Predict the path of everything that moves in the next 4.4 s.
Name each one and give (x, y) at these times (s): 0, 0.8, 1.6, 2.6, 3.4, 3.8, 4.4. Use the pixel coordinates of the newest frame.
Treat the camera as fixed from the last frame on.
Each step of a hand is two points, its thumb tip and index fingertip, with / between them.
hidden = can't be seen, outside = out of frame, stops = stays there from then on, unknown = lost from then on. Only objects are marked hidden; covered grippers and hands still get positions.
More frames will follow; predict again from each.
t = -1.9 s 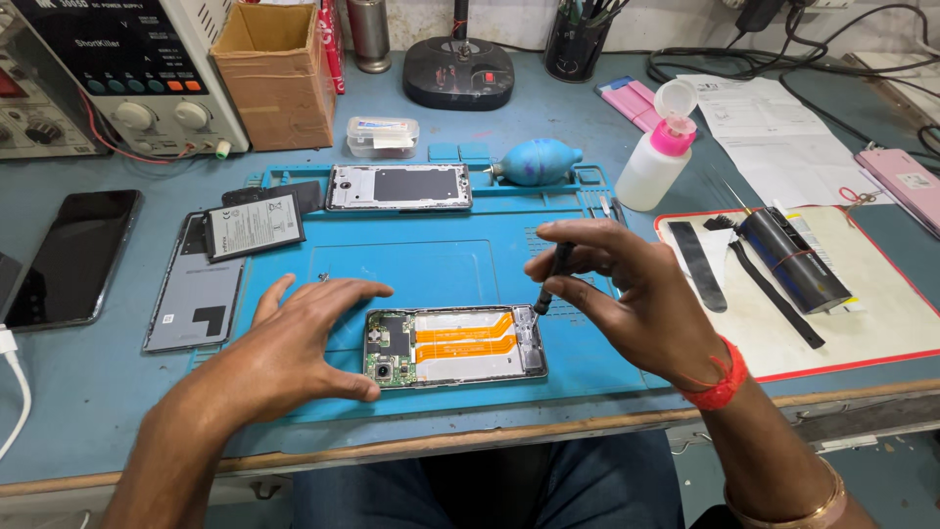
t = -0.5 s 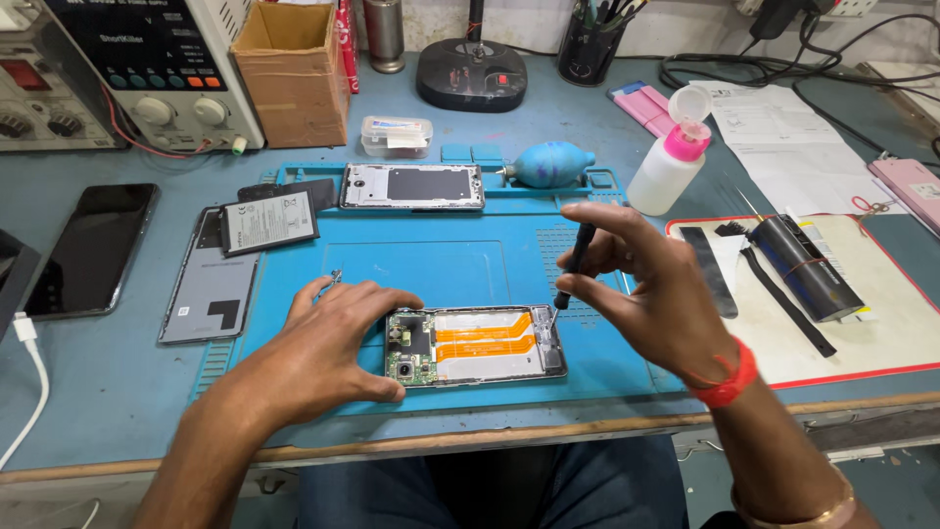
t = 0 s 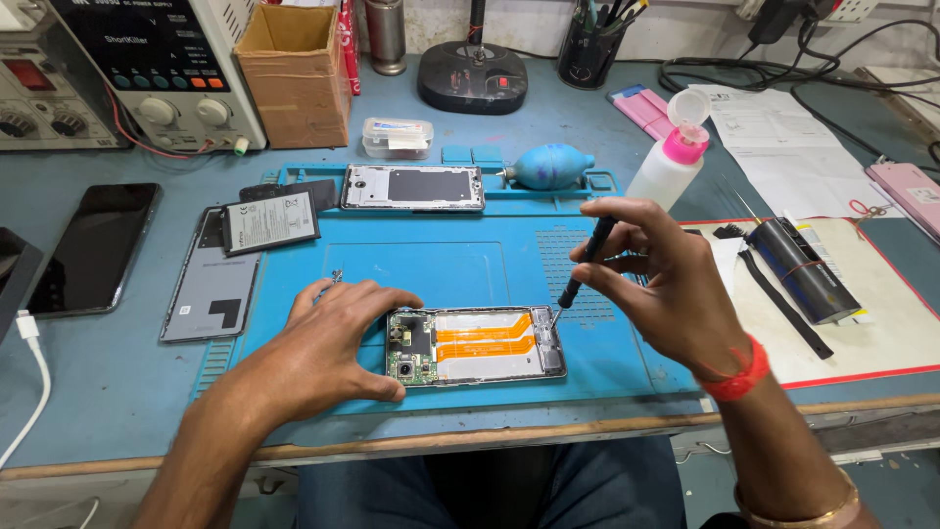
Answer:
right hand: (578, 275)/(585, 205) (565, 280)/(574, 210) (567, 280)/(576, 208) (576, 285)/(576, 218) (578, 279)/(574, 208) (581, 283)/(573, 222) (575, 285)/(570, 210)

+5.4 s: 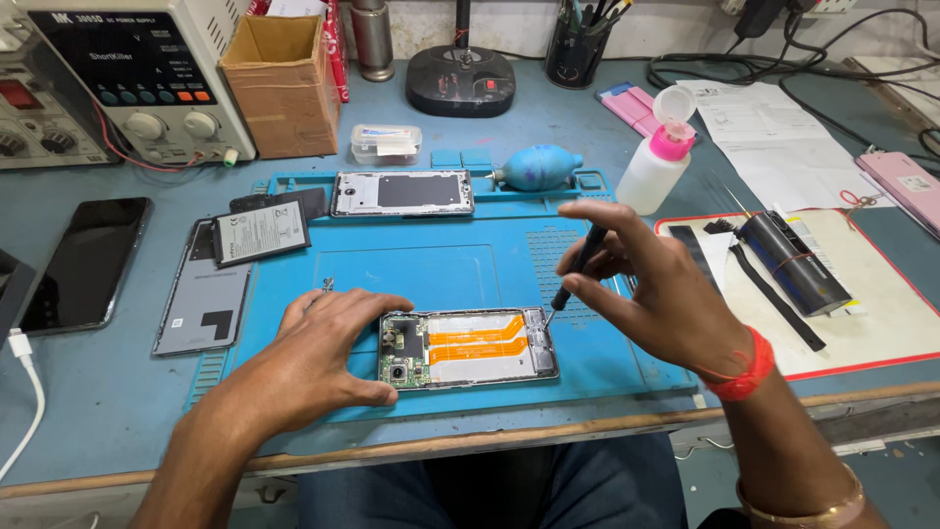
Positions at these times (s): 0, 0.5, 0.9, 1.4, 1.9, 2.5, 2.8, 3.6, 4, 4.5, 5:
black precision screwdriver: (577, 269) (581, 269) (585, 269) (593, 257) (575, 242) (545, 282) (546, 283) (557, 281) stops
double-ended metal pry tool: hidden hidden hidden hidden hidden (614, 232) (614, 232) (623, 268) (624, 265) (626, 265) (644, 260)
left hand: (397, 408)/(406, 308) (443, 360)/(436, 283) (533, 356)/(526, 311) (530, 325)/(522, 316) (346, 289)/(343, 281) (316, 289)/(319, 284) (423, 365)/(414, 297) (459, 407)/(465, 313) stops
right hand: (569, 289)/(566, 210) (571, 289)/(567, 205) (582, 286)/(580, 201) (587, 277)/(600, 194) (585, 246)/(601, 204) (566, 297)/(565, 280) (568, 294)/(568, 273) (616, 250)/(626, 244) (621, 249)/(624, 239) (619, 267)/(639, 263) (640, 239)/(653, 242)

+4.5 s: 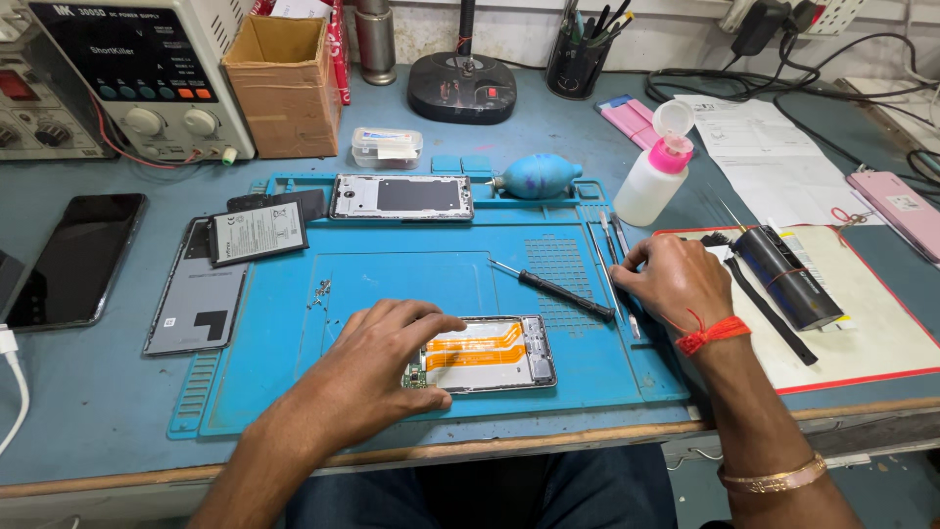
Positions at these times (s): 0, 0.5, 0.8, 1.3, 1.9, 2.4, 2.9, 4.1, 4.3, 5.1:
double-ended metal pry tool: (621, 275) (639, 270) (640, 253) (650, 235) (692, 345) (695, 362) (647, 461) (617, 483) stops
left hand: (452, 411)/(463, 324) (453, 411)/(462, 326) (446, 409)/(464, 326) (448, 407)/(465, 325) (483, 404)/(487, 329) (482, 405)/(491, 329) (484, 405)/(487, 338) (484, 406)/(485, 337) (486, 406)/(489, 334) (489, 404)/(486, 328)
right hand: (614, 276)/(634, 272) (635, 249)/(648, 252) (644, 242)/(623, 239) (632, 250)/(619, 246) (606, 353)/(597, 338) (606, 379)/(601, 366) (576, 431)/(576, 412) (570, 436)/(560, 415) stops

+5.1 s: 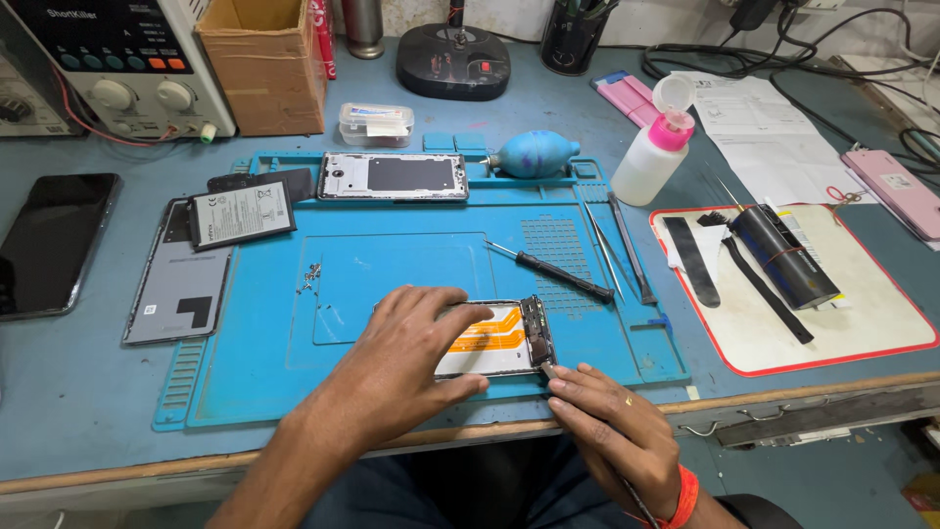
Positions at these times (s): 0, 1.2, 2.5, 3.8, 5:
double-ended metal pry tool: (611, 461) (630, 453) (636, 451) (646, 456) (672, 435)
small phone speaker module: (539, 331) (537, 336) (537, 333) (558, 344) (576, 334)
left hand: (486, 388)/(482, 311) (553, 381)/(549, 288) (548, 383)/(532, 293) (539, 391)/(585, 309) (435, 401)/(436, 274)
right hand: (562, 414)/(553, 396) (576, 398)/(577, 387) (581, 397)/(582, 387) (589, 401)/(599, 393) (596, 390)/(603, 371)

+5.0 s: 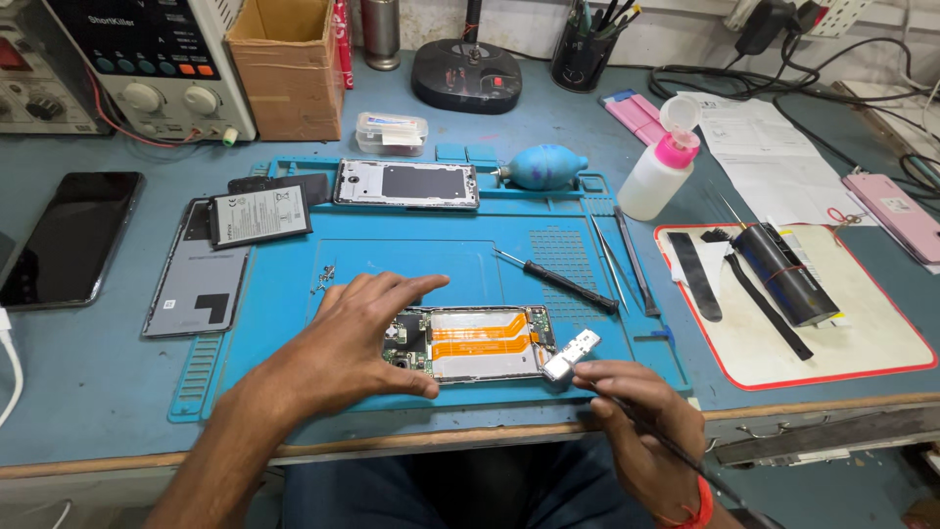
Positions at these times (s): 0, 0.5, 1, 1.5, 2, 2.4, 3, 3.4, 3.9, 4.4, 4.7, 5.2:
double-ended metal pry tool: (673, 447) (656, 417) (617, 421) (609, 423) (603, 424) stops
left hand: (438, 405)/(443, 281) (409, 322)/(409, 294) (411, 315)/(409, 310) (414, 303)/(412, 301) (420, 301)/(418, 298) (420, 297)/(420, 293) (418, 294)/(419, 286) (422, 297)/(427, 286) (427, 291)/(427, 288) (427, 291)/(430, 287) (424, 291)/(425, 288) (417, 289)/(420, 284)
right hand: (598, 400)/(605, 381) (561, 378)/(563, 362) (530, 388)/(535, 371) (525, 390)/(527, 373) (515, 394)/(517, 376) stops

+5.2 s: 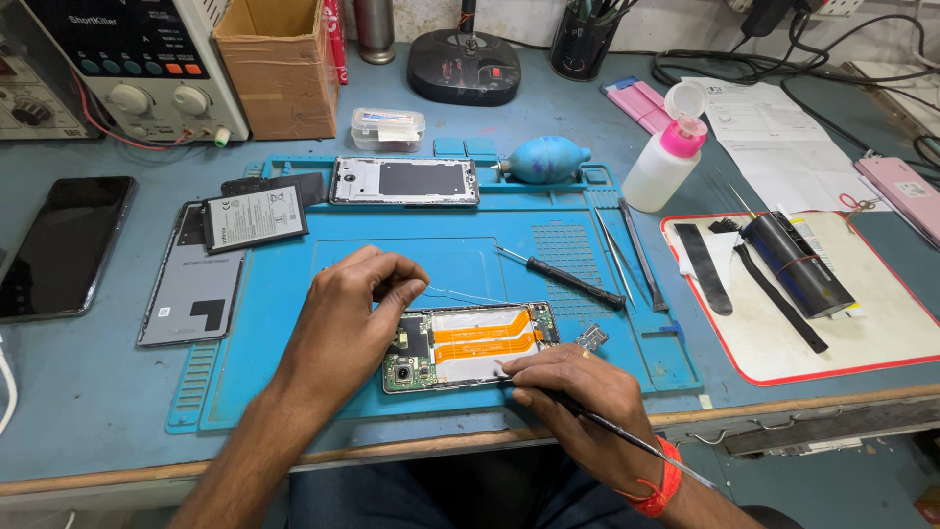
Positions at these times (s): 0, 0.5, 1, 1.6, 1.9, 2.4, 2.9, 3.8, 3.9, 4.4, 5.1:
left hand: (418, 288)/(422, 283) (420, 285)/(424, 281) (426, 284)/(429, 280) (433, 285)/(436, 282) (426, 281)/(429, 278) (420, 277)/(427, 269) (438, 325)/(443, 292) (430, 310)/(420, 309) (433, 308)/(426, 302) (406, 314)/(398, 303) (463, 240)/(462, 248)

